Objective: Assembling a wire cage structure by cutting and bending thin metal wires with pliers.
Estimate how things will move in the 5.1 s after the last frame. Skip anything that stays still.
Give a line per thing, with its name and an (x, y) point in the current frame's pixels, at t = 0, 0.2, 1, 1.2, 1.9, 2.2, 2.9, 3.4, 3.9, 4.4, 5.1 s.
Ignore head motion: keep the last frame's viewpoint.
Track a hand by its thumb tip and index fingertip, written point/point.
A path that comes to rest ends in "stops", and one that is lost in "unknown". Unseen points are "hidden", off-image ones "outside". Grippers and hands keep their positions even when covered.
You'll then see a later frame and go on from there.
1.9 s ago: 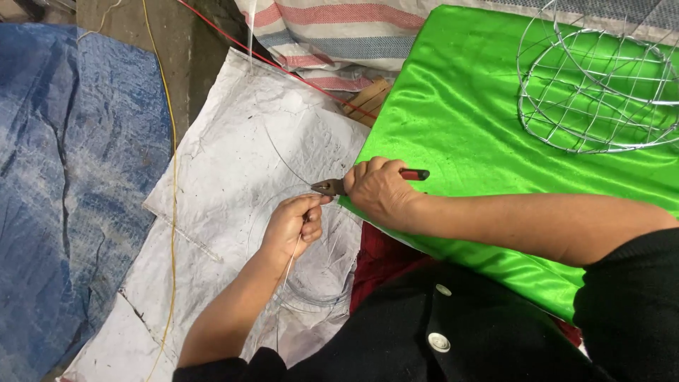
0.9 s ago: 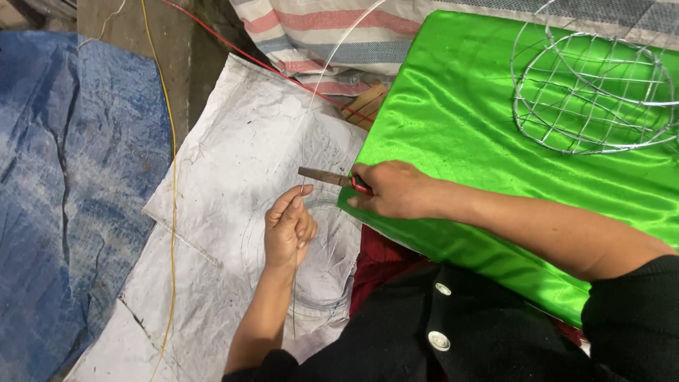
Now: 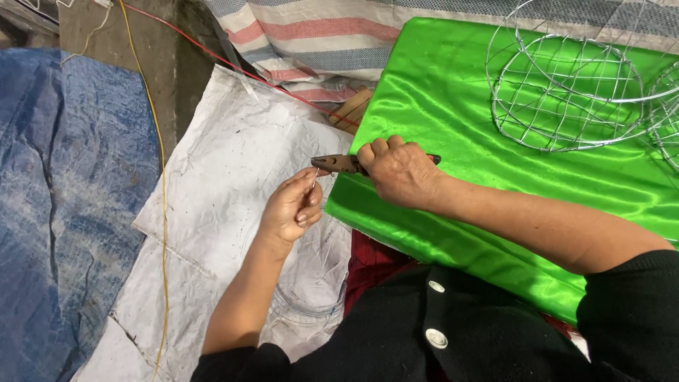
pliers with red and black handles: (366, 163) (364, 160) (373, 178) (374, 179) (375, 177) (373, 170) (376, 169) (370, 157) (365, 173) (387, 189) (393, 198)
long thin metal wire: (317, 173) (319, 168) (319, 171) (318, 173) (317, 169) (318, 169) (323, 168) (326, 164) (318, 169) (331, 180) (334, 181)
left hand: (313, 176)/(325, 172) (316, 170)/(322, 166) (317, 179)/(325, 180) (316, 181)/(324, 183) (314, 176)/(322, 176) (315, 176)/(323, 174) (322, 176)/(329, 173) (323, 169)/(331, 166) (316, 176)/(320, 169) (328, 194)/(335, 186) (325, 192)/(335, 190)
right hand: (377, 172)/(374, 153) (377, 171)/(373, 151) (369, 196)/(372, 191) (372, 198)/(375, 188) (370, 197)/(381, 181) (371, 186)/(380, 170) (373, 187)/(382, 170) (382, 162)/(379, 145) (357, 193)/(363, 173) (372, 206)/(376, 201) (384, 219)/(380, 210)

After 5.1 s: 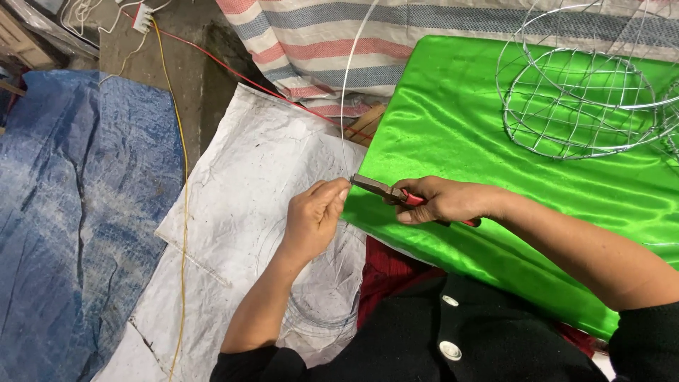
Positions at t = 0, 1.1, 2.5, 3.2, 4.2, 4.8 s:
pliers with red and black handles: (405, 198) (409, 190) (395, 159) (383, 176) (412, 199) (419, 193)
long thin metal wire: (350, 180) (351, 186) (351, 161) (342, 157) (366, 167) (366, 170)
left hand: (341, 190)/(351, 188) (348, 193)/(356, 197) (352, 162)/(355, 163) (340, 161)/(343, 159) (363, 173)/(367, 174) (364, 175)/(366, 179)
right hand: (397, 217)/(393, 210) (398, 209)/(398, 187) (403, 167)/(397, 137) (365, 188)/(375, 185) (391, 204)/(402, 212) (403, 207)/(411, 193)

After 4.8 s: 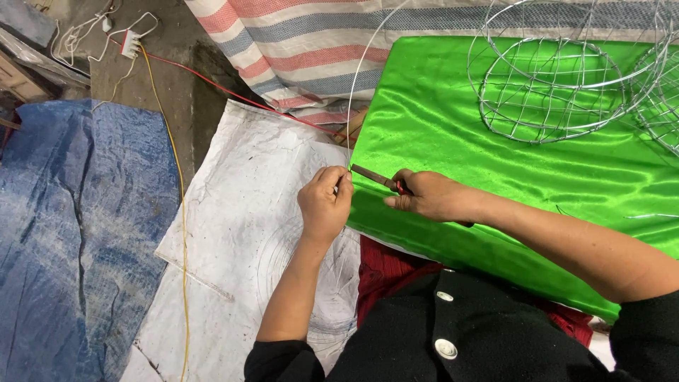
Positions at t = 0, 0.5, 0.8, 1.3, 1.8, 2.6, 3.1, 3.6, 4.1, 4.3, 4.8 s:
pliers with red and black handles: (401, 188) (398, 178) (396, 169) (386, 169) (373, 172) (362, 220) (344, 186) (354, 186) (427, 203) (449, 204) (463, 205)
long thin metal wire: (348, 170) (347, 167) (347, 167) (339, 171) (327, 163) (309, 193) (294, 186) (305, 177) (232, 177) (211, 181) (360, 166)
left hand: (345, 174)/(347, 178) (345, 172)/(347, 173) (343, 175)/(349, 169) (335, 173)/(341, 174) (324, 171)/(325, 166) (310, 200)/(323, 203) (298, 193)/(305, 195) (306, 183)/(313, 177) (227, 179)/(232, 168) (208, 187)/(210, 175) (356, 170)/(363, 161)
right hand: (386, 203)/(394, 189) (387, 195)/(405, 182) (388, 186)/(400, 169) (395, 177)/(387, 150) (360, 190)/(374, 174) (353, 228)/(355, 239) (334, 206)/(340, 185) (345, 203)/(352, 187) (409, 204)/(405, 212) (435, 204)/(430, 212) (453, 200)/(451, 215)

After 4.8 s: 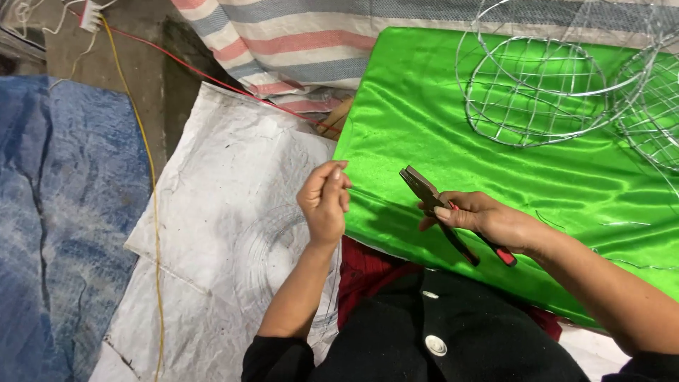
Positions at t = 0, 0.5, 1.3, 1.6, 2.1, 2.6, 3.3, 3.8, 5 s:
pliers with red and black handles: (446, 211) (444, 217) (437, 212) (431, 212) (389, 210) (393, 214) (374, 197) (364, 186) (496, 257)
long thin metal wire: (341, 168) (387, 179) (387, 189) (380, 186) (342, 197) (342, 198) (329, 192) (323, 194) (432, 229)
left hand: (336, 172)/(344, 162) (382, 189)/(388, 181) (384, 197)/(392, 185) (378, 194)/(385, 180) (341, 203)/(348, 185) (342, 206)/(348, 186) (331, 198)/(339, 196) (321, 197)/(322, 198) (431, 236)/(438, 242)
right hand: (436, 206)/(433, 221) (432, 215)/(433, 231) (424, 220)/(433, 220) (414, 222)/(416, 221) (377, 227)/(371, 201) (378, 224)/(373, 219) (366, 211)/(370, 195) (369, 188)/(360, 173) (485, 274)/(495, 237)

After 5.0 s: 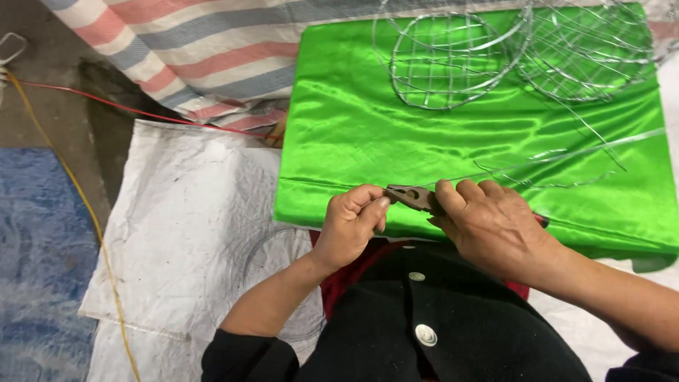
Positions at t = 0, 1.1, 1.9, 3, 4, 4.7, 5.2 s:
pliers with red and black handles: (448, 205) (469, 240) (447, 221) (456, 233) (435, 226) (436, 224) (436, 236)
long thin metal wire: (386, 194) (422, 201) (404, 202) (416, 194) (392, 207) stops
left hand: (386, 199)/(394, 203) (417, 210)/(423, 214) (399, 207)/(405, 215) (412, 200)/(411, 207) (388, 215)/(392, 220) (388, 211)/(395, 210) (390, 210)/(397, 209)
right hand: (443, 224)/(443, 187) (456, 247)/(453, 259) (456, 229)/(454, 210) (451, 234)/(439, 245) (429, 243)/(434, 223) (431, 239)/(438, 220) (413, 248)/(420, 248)

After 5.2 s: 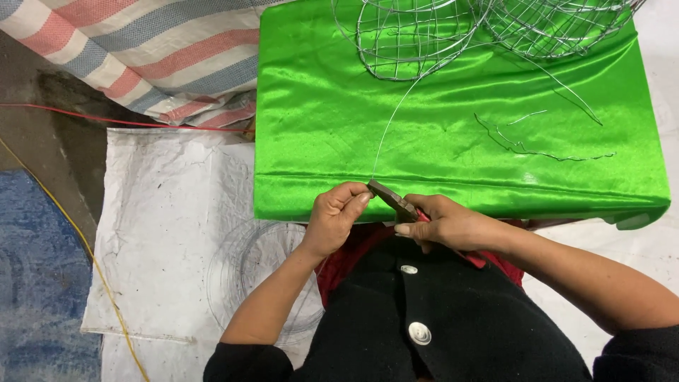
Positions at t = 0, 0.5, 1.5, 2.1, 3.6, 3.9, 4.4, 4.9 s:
pliers with red and black handles: (418, 216) (418, 223) (394, 209) (416, 228) (411, 185) (390, 195) (373, 155) (345, 147)
long thin metal wire: (370, 188) (372, 188) (351, 195) (369, 195) (30, 231) (193, 156) (277, 144) (289, 151)
left hand: (369, 196)/(376, 194) (368, 198)/(373, 199) (349, 204)/(355, 208) (368, 203)/(372, 212) (24, 243)/(37, 236) (193, 162)/(199, 149) (284, 146)/(284, 132) (292, 164)/(293, 143)
right hand: (396, 232)/(403, 231) (416, 222)/(400, 239) (398, 225)/(399, 209) (400, 240)/(402, 244) (399, 181)/(382, 191) (374, 184)/(371, 204) (364, 178)/(364, 171) (353, 160)/(349, 147)

